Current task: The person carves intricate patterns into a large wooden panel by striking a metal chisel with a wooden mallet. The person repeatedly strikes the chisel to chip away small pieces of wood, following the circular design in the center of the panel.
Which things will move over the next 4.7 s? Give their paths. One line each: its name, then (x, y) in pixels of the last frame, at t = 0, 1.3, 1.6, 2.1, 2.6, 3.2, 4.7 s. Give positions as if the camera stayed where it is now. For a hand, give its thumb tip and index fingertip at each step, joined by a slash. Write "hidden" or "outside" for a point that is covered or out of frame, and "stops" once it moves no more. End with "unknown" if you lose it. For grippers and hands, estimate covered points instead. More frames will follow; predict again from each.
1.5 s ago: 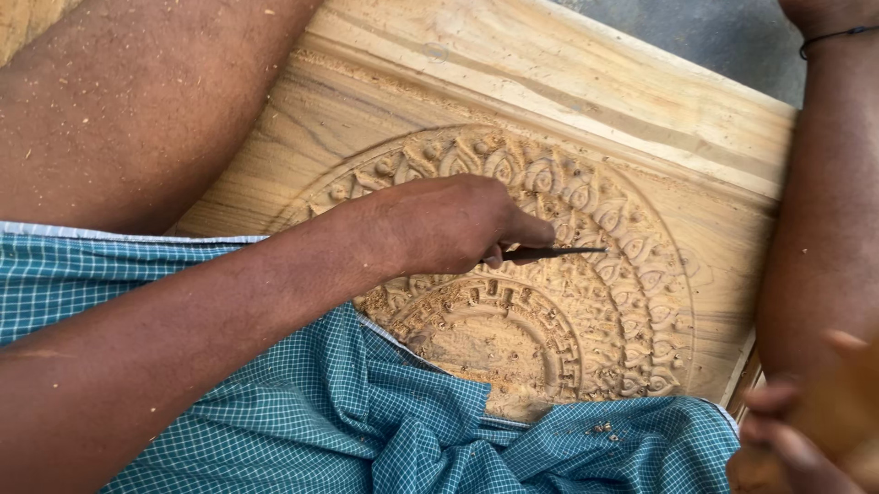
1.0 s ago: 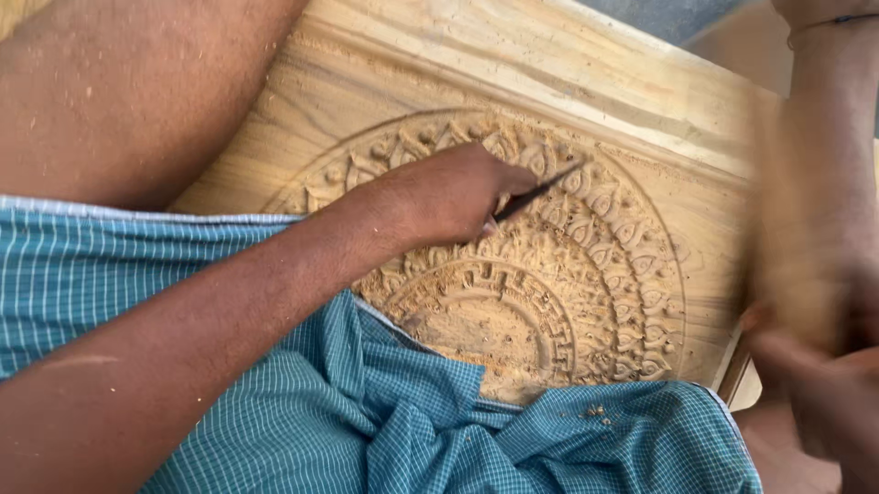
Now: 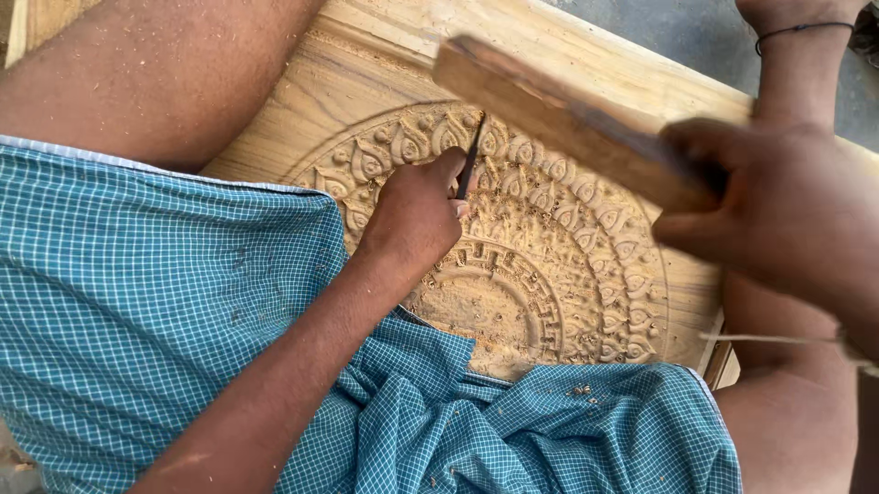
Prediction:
thin dark metal chisel: (470, 162) (434, 191) (431, 172) (467, 158) (477, 171) (483, 172) (506, 169)
wooden block mallet: (584, 129) (460, 120) (605, 106) (750, 117) (644, 155) (708, 217) (749, 182)
left hand: (460, 195)/(465, 177) (442, 209)/(438, 194) (447, 209)/(438, 189) (462, 205)/(463, 191) (472, 212)/(467, 205) (499, 207)/(489, 192) (499, 216)/(495, 206)
right hand: (682, 220)/(694, 139) (578, 217)/(568, 104) (605, 182)/(608, 125) (638, 212)/(646, 141) (644, 235)/(660, 176) (657, 273)/(685, 227) (672, 249)/(678, 199)

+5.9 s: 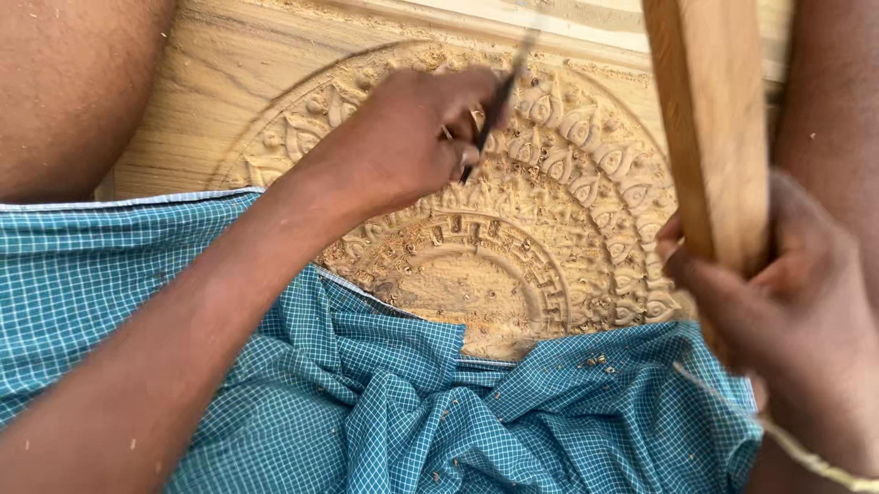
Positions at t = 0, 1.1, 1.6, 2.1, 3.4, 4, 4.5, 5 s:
thin dark metal chisel: (497, 110) (520, 103) (498, 92) (468, 82) (478, 101) (508, 100) (533, 104) (536, 130)
wooden block mallet: (711, 137) (733, 132) (800, 47) (761, 18) (633, 33) (673, 70) (731, 111) (787, 159)
left hand: (475, 138)/(499, 122) (459, 154)/(489, 134) (448, 152)/(470, 122) (454, 151)/(456, 118) (485, 141)/(482, 115) (501, 148)/(502, 129) (511, 157)/(529, 107) (498, 146)/(525, 135)
right hand: (678, 248)/(704, 204) (702, 187)/(713, 155) (702, 123)/(711, 79) (707, 89)/(708, 28) (709, 127)/(744, 74) (697, 138)/(739, 71) (720, 170)/(775, 105) (704, 280)/(734, 259)

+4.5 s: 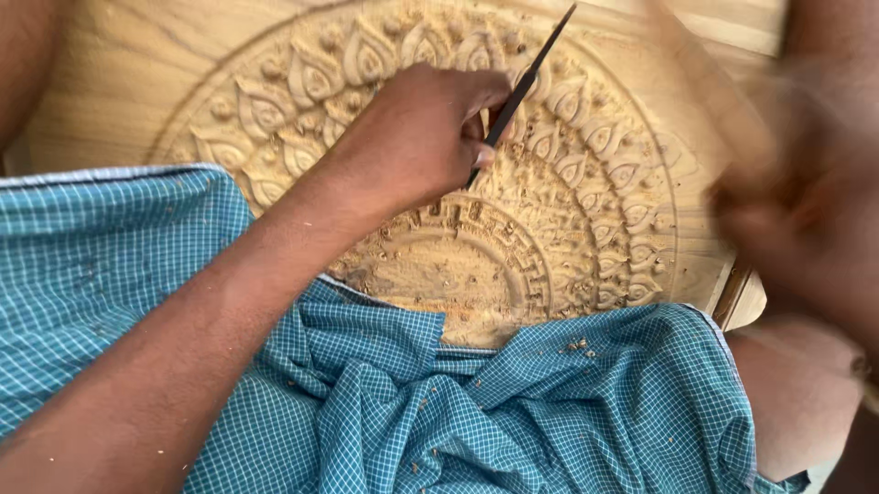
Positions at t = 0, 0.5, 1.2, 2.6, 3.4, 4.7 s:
thin dark metal chisel: (518, 96) (520, 124) (537, 102) (492, 107) (511, 107) (549, 132)
wooden block mallet: (721, 110) (769, 160) (748, 91) (768, 1) outside (832, 85)
left hand: (495, 152)/(513, 99) (480, 141)/(509, 129) (487, 144)/(513, 125) (503, 140)/(492, 134) (490, 150)/(503, 122) (510, 149)/(546, 135)
right hand: (708, 171)/(765, 105) (686, 280)/(714, 258) (740, 209)/(759, 208) (679, 197)/(726, 133) (752, 35)/outside (703, 223)/(745, 184)

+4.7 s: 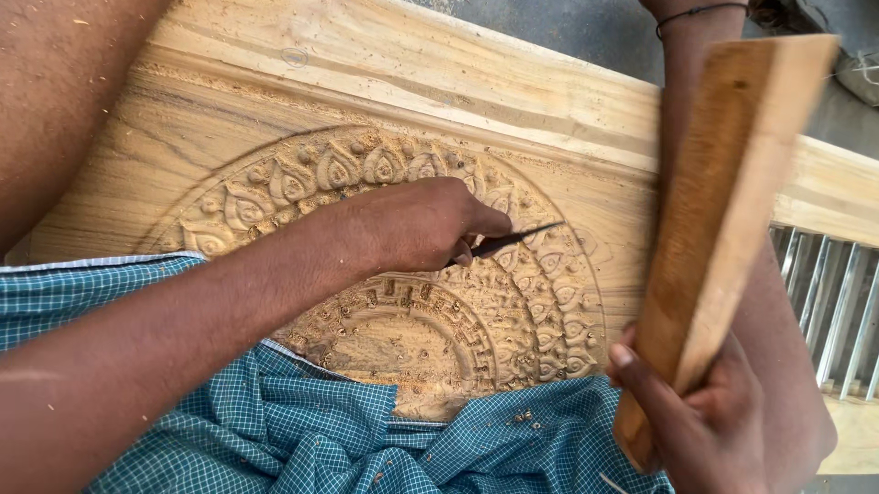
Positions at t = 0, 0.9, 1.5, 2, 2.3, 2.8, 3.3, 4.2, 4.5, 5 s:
thin dark metal chisel: (505, 242) (517, 231) (510, 212) (501, 216) (503, 184) (521, 219) (523, 214) (541, 240) (576, 235) (550, 273)
wooden block mallet: (717, 247) (633, 251) (621, 175) (585, 177) (706, 242) (792, 306) (761, 218) (759, 268) (723, 286) (713, 371)
left hand: (471, 252)/(503, 242) (479, 252)/(495, 247) (464, 242)/(492, 229) (479, 248)/(496, 224) (514, 232)/(510, 216) (508, 249)/(518, 225) (507, 248)/(517, 216) (516, 264)/(533, 244) (551, 283)/(556, 277) (511, 261)/(537, 269)
right hand: (623, 341)/(657, 311) (660, 362)/(689, 309) (674, 288)/(689, 226) (661, 281)/(687, 255) (632, 325)/(677, 275) (678, 402)/(704, 365) (695, 255)/(730, 213) (697, 301)/(741, 242) (668, 340)/(706, 310) (672, 424)/(667, 395)

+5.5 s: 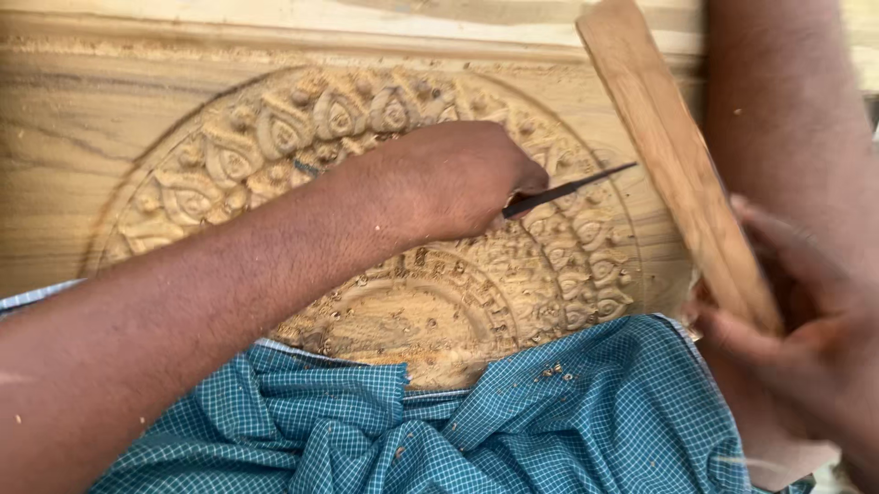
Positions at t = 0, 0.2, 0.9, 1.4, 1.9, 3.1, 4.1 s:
thin dark metal chisel: (560, 191) (567, 183) (541, 150) (525, 145) (535, 152) (592, 181) (611, 225)
wooden block mallet: (683, 178) (803, 175) (783, 117) (768, 182) (871, 174) (878, 197) (784, 460)
left hand: (506, 222)/(532, 202) (512, 208)/(527, 199) (491, 188)/(520, 160) (536, 182)/(533, 168) (534, 177)/(536, 169) (529, 198)/(565, 184) (553, 229)/(577, 225)
right hand: (714, 312)/(764, 257) (725, 290)/(774, 229) (750, 217)/(802, 98) (718, 286)/(762, 219) (736, 305)/(776, 236) (720, 282)/(766, 179) (798, 430)/(765, 392)

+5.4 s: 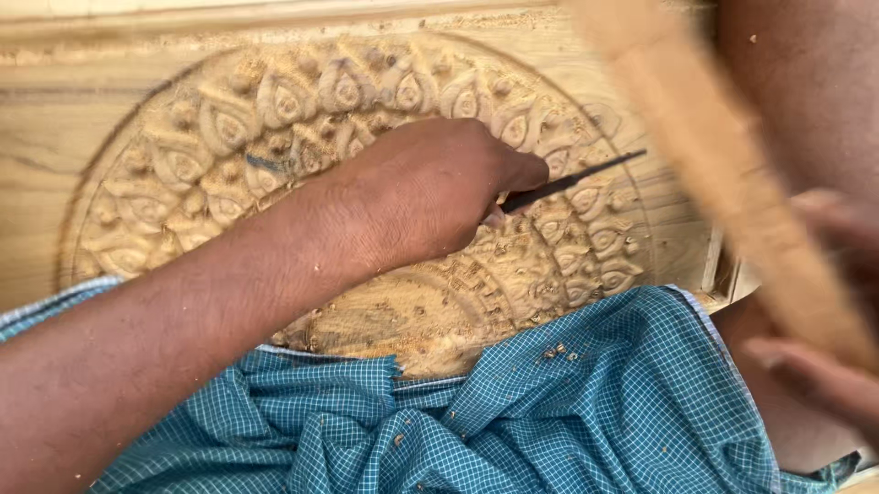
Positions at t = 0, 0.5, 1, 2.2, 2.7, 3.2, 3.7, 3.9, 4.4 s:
thin dark metal chisel: (563, 182) (541, 139) (134, 266) outside outside (224, 303) (229, 169) (219, 152) (373, 166)
wooden block mallet: (721, 172) (826, 153) outside hidden (798, 411) (702, 299) (512, 258) (536, 247) (592, 227)
left hand: (476, 205)/(528, 188) (485, 195)/(503, 176) (182, 264)/(186, 254) outside outside (290, 240)/(270, 252) (264, 117)/(261, 136) (250, 98)/(257, 114) (362, 162)/(381, 119)
right hand: (709, 299)/(768, 210) (709, 255)/(777, 99) (845, 471)/(747, 331) outside (761, 454)/(739, 404) (682, 382)/(725, 270) unknown

